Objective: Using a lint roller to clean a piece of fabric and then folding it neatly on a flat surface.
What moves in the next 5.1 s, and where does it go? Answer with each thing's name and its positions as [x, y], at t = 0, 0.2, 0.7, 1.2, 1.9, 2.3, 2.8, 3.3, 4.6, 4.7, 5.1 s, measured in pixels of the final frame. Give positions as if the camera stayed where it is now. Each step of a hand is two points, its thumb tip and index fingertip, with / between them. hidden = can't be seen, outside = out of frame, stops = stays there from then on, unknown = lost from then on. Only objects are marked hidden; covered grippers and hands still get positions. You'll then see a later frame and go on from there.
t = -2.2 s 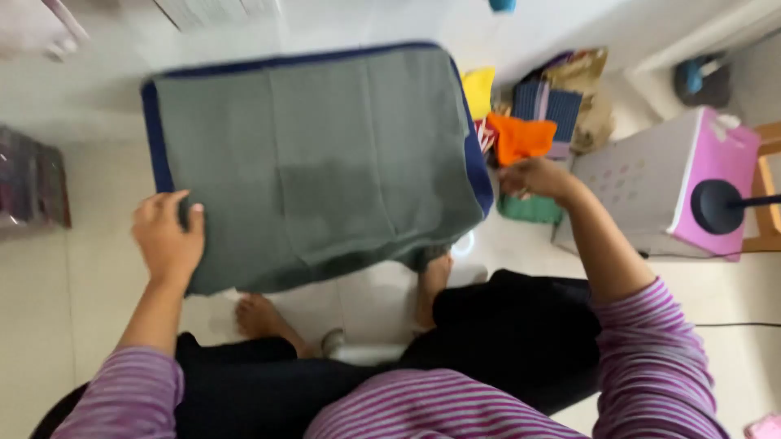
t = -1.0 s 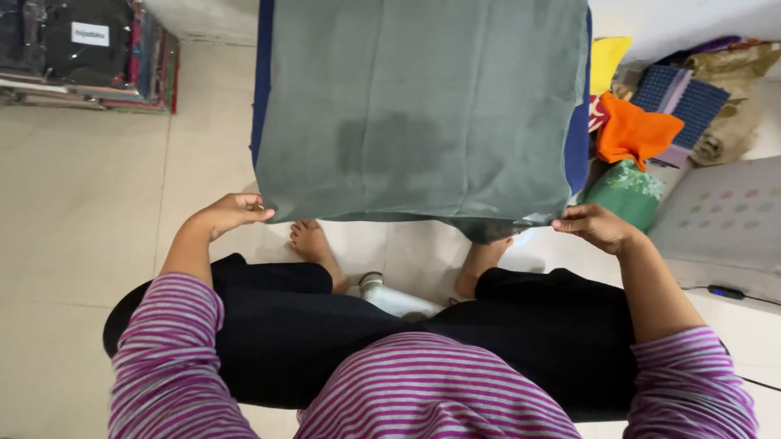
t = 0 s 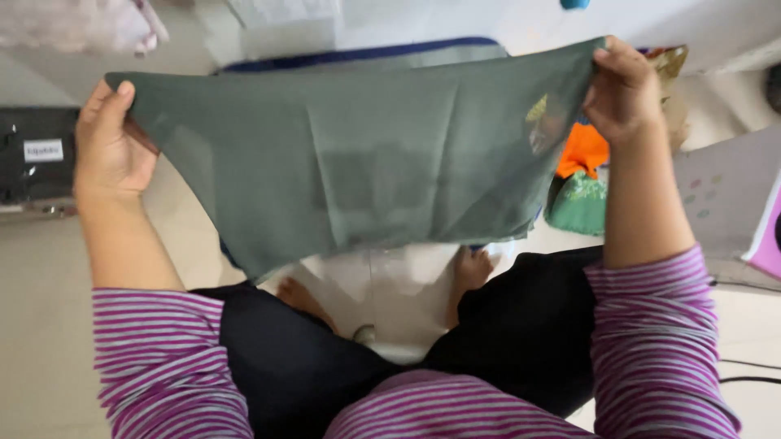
grey-green fabric: [372, 159] [372, 145] [374, 161] [377, 158] [370, 143] [366, 133] [362, 118] [360, 119] [360, 126] [359, 118] [362, 102]
navy blue cloth: [354, 55] [354, 55] [354, 55] [354, 55] [354, 55] [354, 55] [354, 55] [361, 221] stops
left hand: [131, 88]/[132, 83] [160, 48]/[159, 48] [211, 76]/[205, 75] [218, 86]/[197, 74] [262, 236]/[251, 242] [236, 184]/[235, 193] [279, 252]/[268, 241] [269, 281]/[270, 277] [202, 182]/[209, 182] [165, 149]/[179, 136] [108, 129]/[124, 136]
right hand: [595, 56]/[598, 62] [562, 22]/[577, 29] [509, 49]/[510, 50] [508, 47]/[511, 45] [453, 242]/[445, 217] [451, 201]/[447, 199] [448, 186]/[456, 169] [477, 246]/[471, 250] [521, 159]/[518, 162] [540, 113]/[526, 124] [596, 96]/[582, 89]

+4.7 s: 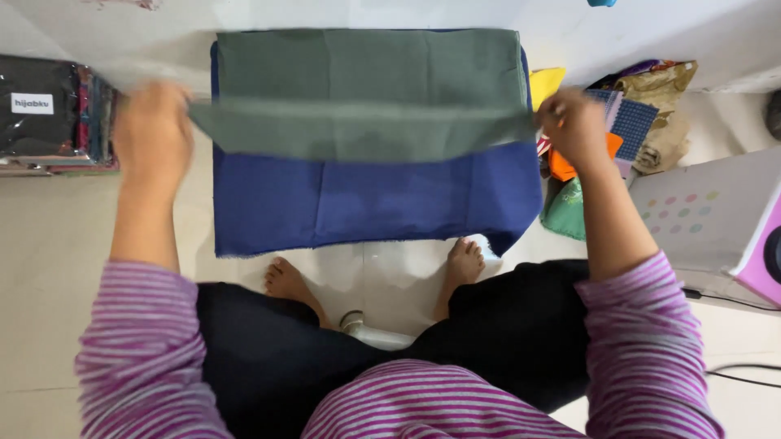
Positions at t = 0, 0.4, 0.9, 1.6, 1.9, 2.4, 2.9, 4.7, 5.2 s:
grey-green fabric: [370, 100] [376, 82] [373, 111] [370, 131] [375, 131] [383, 132] [377, 131] stops
blue-handled lint roller: [602, 2] [602, 2] [602, 2] [602, 2] [602, 2] hidden hidden outside [298, 191]
left hand: [168, 111]/[184, 100] [111, 83]/[127, 92] [208, 198]/[217, 206] [219, 234]/[217, 252] [236, 225]/[235, 224] [334, 174]/[324, 141] [348, 126]/[340, 101] [254, 223]/[246, 156] [260, 231]/[250, 159]
right hand: [553, 112]/[538, 122] [613, 98]/[600, 89] [537, 189]/[527, 185] [545, 211]/[540, 214] [542, 208]/[520, 197] [406, 176]/[386, 149] [409, 127]/[396, 103] [590, 51]/[571, 26] [323, 190]/[304, 191]

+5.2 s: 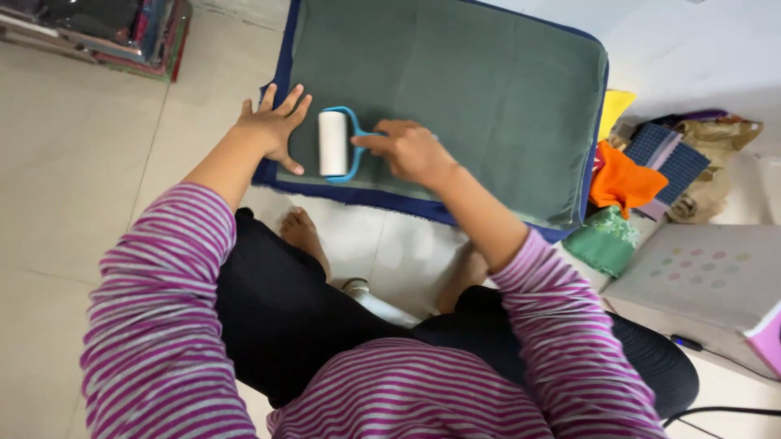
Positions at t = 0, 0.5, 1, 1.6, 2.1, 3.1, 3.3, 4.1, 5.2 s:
blue-handled lint roller: [348, 144] [583, 177] [380, 93] [585, 110] [439, 44] [416, 143] [515, 153] [450, 170] outside
left hand: [300, 174]/[308, 99] [300, 177]/[307, 103] [330, 111]/[331, 76] [336, 87]/[331, 69] [348, 61]/[340, 32] [368, 109]/[368, 75] [370, 115]/[369, 81] [369, 115]/[370, 80] [367, 109]/[368, 75]
right hand: [378, 148]/[360, 144] [607, 184]/[597, 173] [410, 98]/[396, 90] [616, 120]/[603, 104] [465, 50]/[452, 39] [458, 153]/[431, 137] [551, 162]/[530, 149] [483, 177]/[467, 168] outside

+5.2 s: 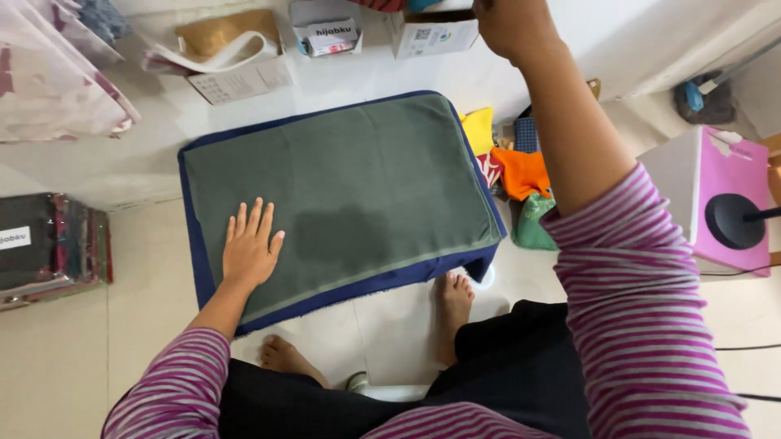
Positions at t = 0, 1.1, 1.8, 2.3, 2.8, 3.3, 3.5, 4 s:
grey-green fabric: [342, 201] [335, 196] [340, 182] [336, 172] [339, 171] [337, 168] [341, 168] [350, 166]
blue-handled lint roller: [437, 5] hidden hidden [465, 30] stops
left hand: [281, 232]/[270, 205] [238, 333]/[237, 317] [196, 262]/[205, 258] [207, 194]/[200, 189] [209, 200]/[194, 197] [184, 187]/[194, 183] [190, 188]/[195, 178] [235, 179]/[240, 170]
right hand: [483, 1]/[481, 3] [506, 245]/[489, 228] [498, 210]/[495, 213] [463, 137]/[462, 126] [461, 135]/[464, 128] [464, 123]/[463, 121] stops

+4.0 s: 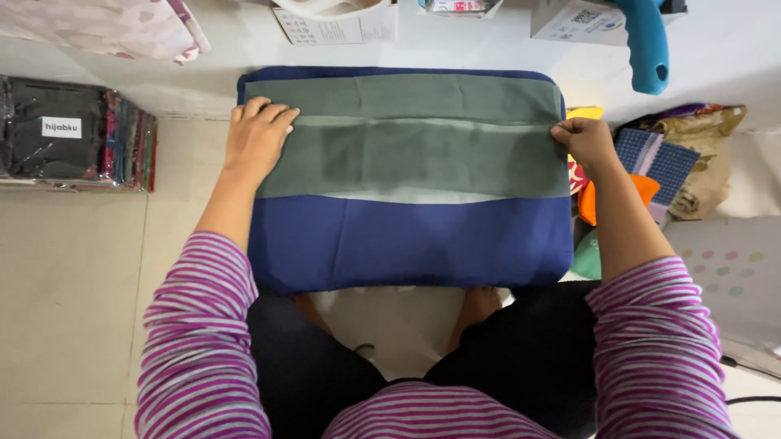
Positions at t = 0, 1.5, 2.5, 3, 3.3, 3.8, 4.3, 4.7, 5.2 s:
grey-green fabric: [412, 139] [405, 138] [401, 171] [399, 186] [394, 183] [393, 184] [412, 223] [399, 191] [408, 174]
left hand: [286, 126]/[293, 116] [265, 109]/[259, 96] [285, 214]/[293, 211] [265, 158]/[268, 147] [283, 169]/[285, 160] [277, 181]/[283, 172] [277, 266]/[285, 266] [258, 142]/[255, 133] [256, 92]/[252, 92]
right hand: [554, 129]/[556, 129] [560, 118]/[564, 114] [543, 208]/[534, 208] [557, 149]/[559, 141] [527, 188]/[525, 178] [542, 197]/[541, 190] [631, 295]/[639, 293] [575, 167]/[576, 158] [572, 116]/[576, 112]

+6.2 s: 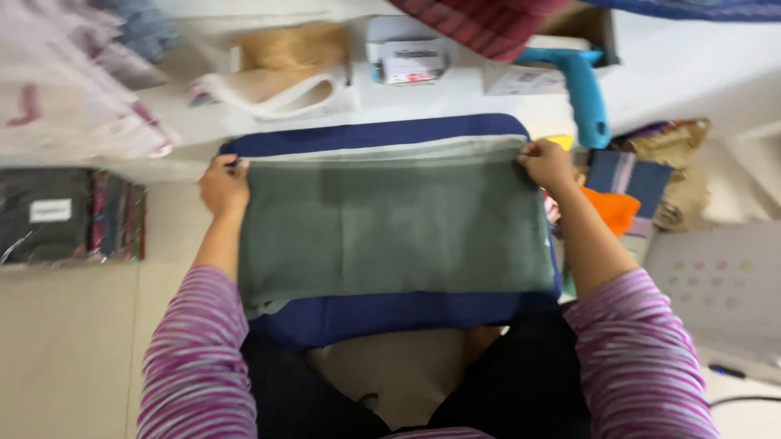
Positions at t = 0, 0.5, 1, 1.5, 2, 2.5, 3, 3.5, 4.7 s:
left hand: [243, 163]/[234, 161] [232, 159]/[229, 162] [234, 159]/[232, 163] [234, 158]/[233, 162] [233, 158]/[233, 163] [228, 157]/[231, 166] [231, 157]/[234, 161] [263, 162]/[243, 148] [244, 155]/[240, 152]
right hand: [520, 160]/[523, 154] [516, 145]/[525, 148] [517, 139]/[519, 146] [523, 142]/[528, 146] [533, 150]/[522, 139] [519, 143]/[517, 142] [527, 131]/[529, 138] [527, 140]/[532, 139] [531, 137]/[535, 139]

